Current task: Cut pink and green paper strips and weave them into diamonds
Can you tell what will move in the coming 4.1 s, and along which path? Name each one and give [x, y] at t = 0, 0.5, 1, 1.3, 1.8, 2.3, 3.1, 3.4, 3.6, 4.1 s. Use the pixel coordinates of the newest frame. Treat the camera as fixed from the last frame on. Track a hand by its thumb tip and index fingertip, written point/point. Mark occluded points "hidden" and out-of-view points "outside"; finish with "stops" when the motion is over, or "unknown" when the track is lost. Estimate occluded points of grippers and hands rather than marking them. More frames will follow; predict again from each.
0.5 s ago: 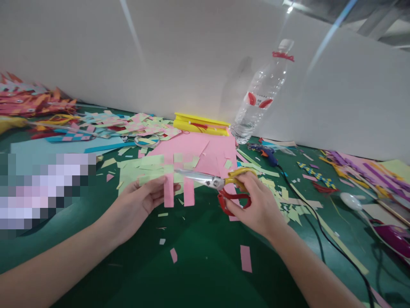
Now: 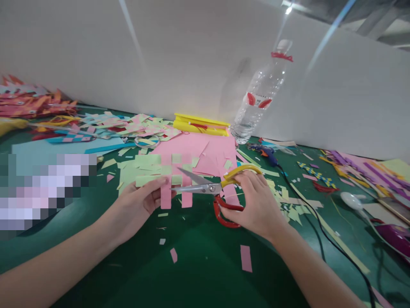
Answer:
red and yellow handled scissors: [217, 188] [241, 166] [239, 175] [239, 175] [239, 175] [239, 175] [236, 173] [238, 172] [242, 162] [226, 183]
pink and green woven paper piece: [172, 171] [176, 183] [192, 221] [193, 214] [197, 195] [189, 198] [174, 179] [172, 177] [167, 171] [158, 167]
left hand: [167, 178]/[169, 187] [172, 184]/[165, 195] [188, 212]/[168, 224] [181, 198]/[181, 194] [192, 217]/[193, 214] [189, 212]/[189, 215] [174, 186]/[171, 198] [172, 183]/[170, 193] [168, 177]/[169, 183] [166, 176]/[165, 180]
right hand: [224, 201]/[229, 182] [237, 180]/[250, 167] [213, 205]/[211, 191] [203, 211]/[207, 225] [208, 203]/[208, 212] [199, 210]/[197, 216] [236, 184]/[245, 178] [239, 180]/[247, 173] [239, 175]/[247, 167] [224, 196]/[224, 177]

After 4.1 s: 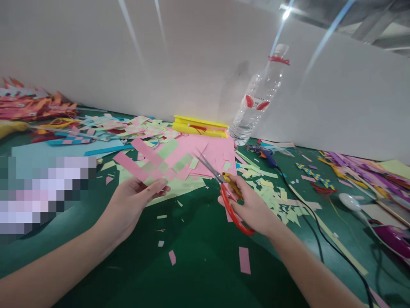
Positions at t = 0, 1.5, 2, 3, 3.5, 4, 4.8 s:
red and yellow handled scissors: [224, 185] [222, 189] [223, 189] [221, 191] [224, 188] [217, 198] [215, 206]
pink and green woven paper piece: [157, 169] [172, 182] [170, 182] [165, 177] stops
left hand: [165, 178]/[164, 182] [164, 177]/[163, 183] [162, 178]/[163, 182] [159, 172]/[157, 177] [156, 170]/[154, 175] stops
right hand: [222, 197]/[222, 179] [223, 204]/[215, 188] [223, 205]/[221, 201] [223, 207]/[218, 194] [226, 203]/[222, 196] [225, 215]/[218, 193] [223, 218]/[216, 207]

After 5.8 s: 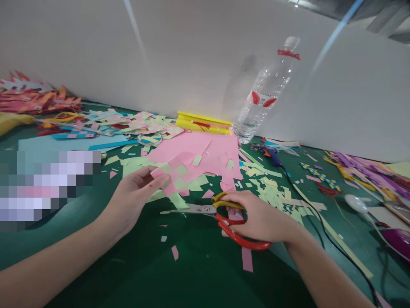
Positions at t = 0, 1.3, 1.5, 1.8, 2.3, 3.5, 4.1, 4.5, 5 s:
red and yellow handled scissors: [216, 210] [215, 210] [214, 211] [214, 212] [240, 173] [238, 176] stops
pink and green woven paper piece: [173, 176] [172, 177] [174, 178] [175, 178] [174, 179] [192, 215] [193, 219] [192, 217] [189, 219]
left hand: [167, 177]/[166, 180] [166, 175]/[165, 182] [169, 176]/[168, 181] [170, 176]/[168, 183] [170, 174]/[169, 182] [185, 211]/[192, 200] [187, 210]/[196, 201] [186, 207]/[195, 200] [187, 204]/[196, 198]
right hand: [227, 228]/[216, 205] [222, 228]/[214, 204] [224, 228]/[214, 207] [229, 225]/[215, 208] [242, 189]/[241, 173] [212, 210]/[203, 204] [206, 219]/[198, 213] [207, 214]/[200, 212] [213, 207]/[201, 197]

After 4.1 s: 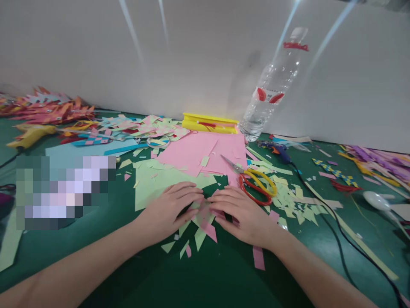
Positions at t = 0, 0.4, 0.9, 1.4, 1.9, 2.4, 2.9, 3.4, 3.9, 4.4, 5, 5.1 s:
left hand: [198, 209]/[205, 200] [197, 206]/[205, 200] [198, 204]/[206, 197] [194, 191]/[202, 186] [133, 141]/[139, 140] [141, 140]/[142, 142] [197, 179]/[197, 183] [200, 191]/[204, 191] [201, 192]/[205, 192] [201, 196]/[203, 194] [201, 192]/[206, 192] [201, 192]/[206, 193]
right hand: [217, 218]/[208, 212] [217, 213]/[210, 211] [223, 206]/[211, 197] [231, 194]/[221, 190] [231, 195]/[221, 192] [232, 193]/[222, 191] [217, 185]/[212, 181] [207, 192]/[203, 192] [206, 193]/[202, 195] [206, 195]/[202, 195] [208, 195]/[205, 191] [207, 196]/[203, 190]

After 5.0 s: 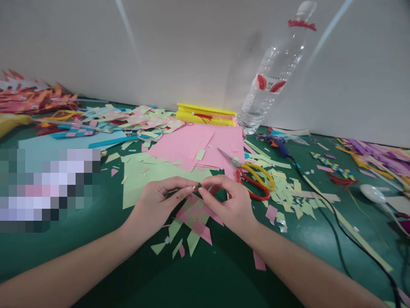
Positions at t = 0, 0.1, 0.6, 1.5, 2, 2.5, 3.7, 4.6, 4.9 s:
left hand: [195, 188]/[201, 188] [195, 188]/[200, 189] [196, 191]/[204, 194] [197, 192]/[202, 194] [193, 188]/[195, 193] [192, 186]/[194, 193] [192, 196]/[197, 196] stops
right hand: [202, 191]/[199, 187] [201, 192]/[197, 186] [203, 193]/[194, 191] [203, 194]/[195, 193] [205, 195]/[192, 189] [204, 198]/[188, 188] [196, 195]/[195, 200] stops

